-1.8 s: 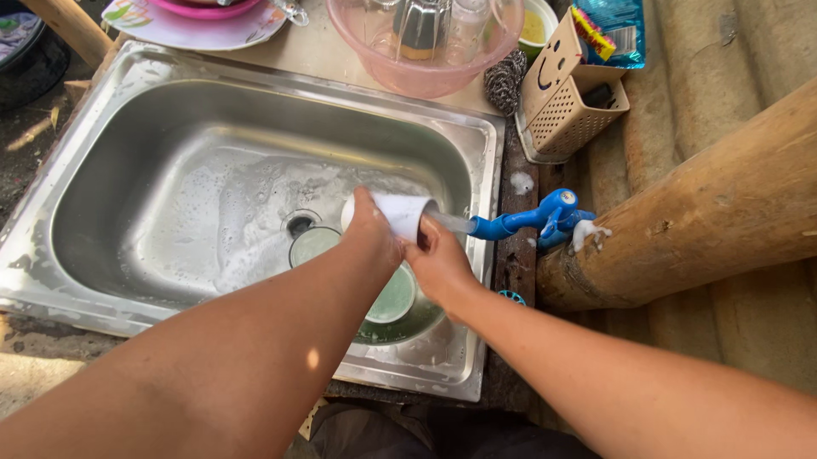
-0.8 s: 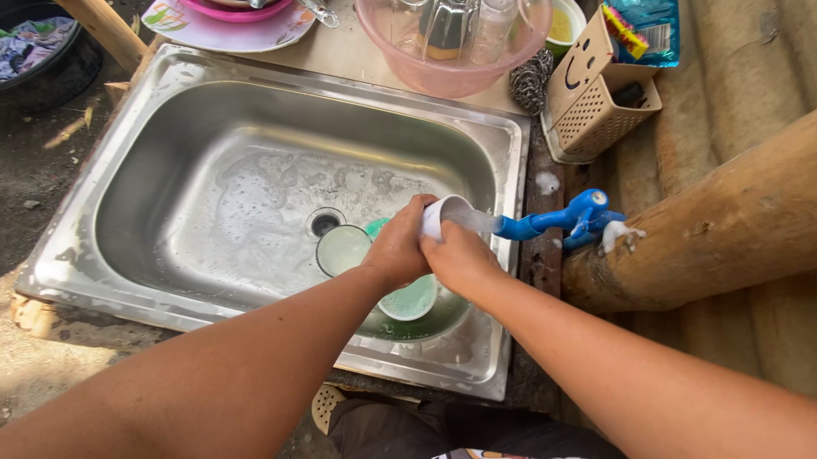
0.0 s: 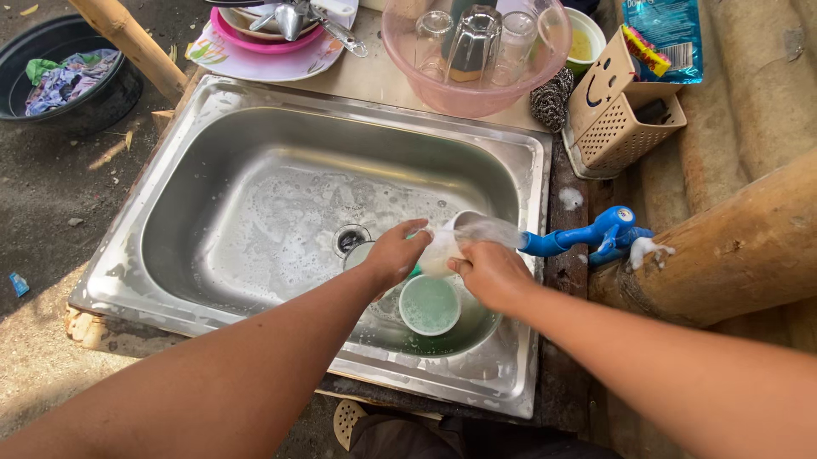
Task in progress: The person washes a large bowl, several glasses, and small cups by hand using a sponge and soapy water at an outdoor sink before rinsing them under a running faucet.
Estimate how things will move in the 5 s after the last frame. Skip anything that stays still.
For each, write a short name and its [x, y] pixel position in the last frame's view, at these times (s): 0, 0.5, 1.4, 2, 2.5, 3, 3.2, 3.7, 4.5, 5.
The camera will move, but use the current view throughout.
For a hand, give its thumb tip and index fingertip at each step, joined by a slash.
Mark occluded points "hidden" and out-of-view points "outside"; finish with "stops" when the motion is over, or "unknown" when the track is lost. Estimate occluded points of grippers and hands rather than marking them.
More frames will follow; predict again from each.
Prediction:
white plastic tumbler: [453, 242] [459, 192] outside [516, 23] [504, 2] stops
clear glass mug with handle: [361, 260] [361, 260] [361, 260] [361, 260] [361, 260] [361, 260] [361, 260] [361, 260] [380, 252] [373, 246]
small white round lid: hidden hidden hidden hidden hidden hidden hidden [473, 244] [463, 153] hidden
left hand: [426, 236]/[425, 225] [468, 157]/[473, 159] [468, 88]/[471, 68] [451, 150]/[445, 160] [335, 216]/[344, 208] [370, 277]/[366, 258] [371, 280]/[367, 260] [465, 209]/[486, 233] [408, 254]/[394, 236] [367, 279]/[382, 276]
right hand: [453, 259]/[460, 258] [472, 209]/[457, 208] outside [500, 31]/outside [406, 177]/[398, 172] [412, 301]/[404, 290] [395, 297]/[384, 272] [475, 228]/[466, 233] [473, 154]/[481, 150] [426, 151]/[412, 127]

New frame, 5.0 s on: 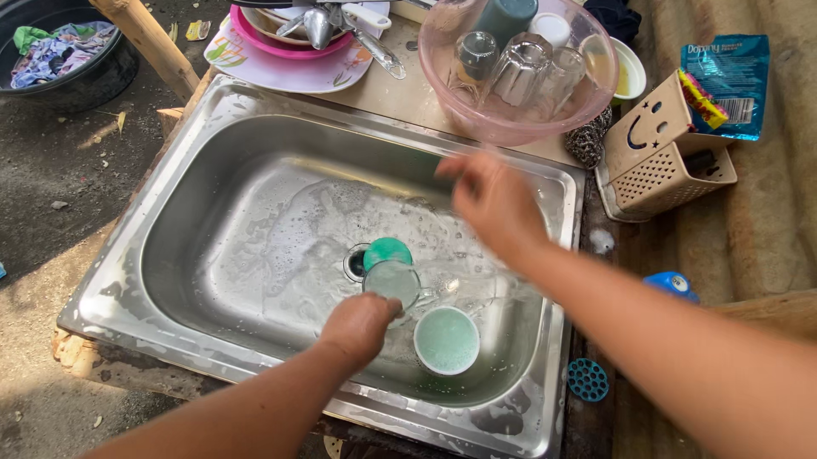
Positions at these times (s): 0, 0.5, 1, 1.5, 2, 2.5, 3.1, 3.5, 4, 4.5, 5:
clear glass mug with handle: [392, 288] [443, 327] [502, 300] [501, 289] [470, 293] [507, 267] [532, 201] outside [586, 0] [555, 31] [555, 31]
left hand: [383, 323]/[398, 319] [430, 292]/[451, 291] [496, 252]/[466, 253] [413, 284]/[421, 285] [427, 265]/[436, 281] [493, 224]/[483, 238] [505, 203]/[500, 229] [469, 186]/[483, 202] [443, 199]/[457, 201] [430, 238]/[443, 239] [434, 274]/[441, 276]
right hand: [464, 201]/[451, 174] [462, 314]/[464, 323] [528, 300]/[516, 303] [492, 305]/[489, 310] [505, 277]/[488, 287] [494, 279]/[503, 282] [586, 159]/[547, 201] [633, 19]/outside [579, 4]/outside [596, 46]/[626, 12] [533, 324]/[524, 330]

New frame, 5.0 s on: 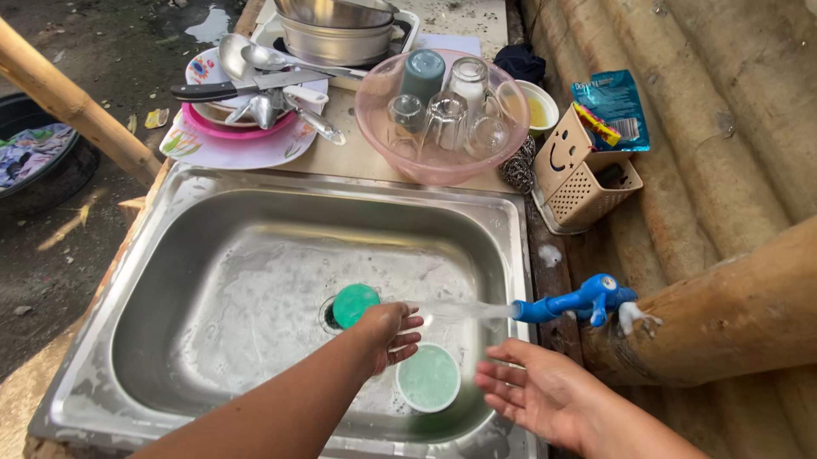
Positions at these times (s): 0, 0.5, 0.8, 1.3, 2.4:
round green sponge: [355, 306] [355, 306] [355, 306] [355, 306] [408, 353]
blue faucet handle: [599, 309] [599, 309] [625, 306] [607, 301] [610, 307]
left hand: [410, 310]/[417, 311] [385, 330]/[391, 333] [384, 334]/[390, 338] [364, 297]/[376, 300] [362, 229]/[376, 229]
right hand: [499, 349]/[493, 356] [577, 351]/[561, 359] [650, 311]/[613, 317] [562, 249]/[536, 262] [394, 329]/[407, 300]

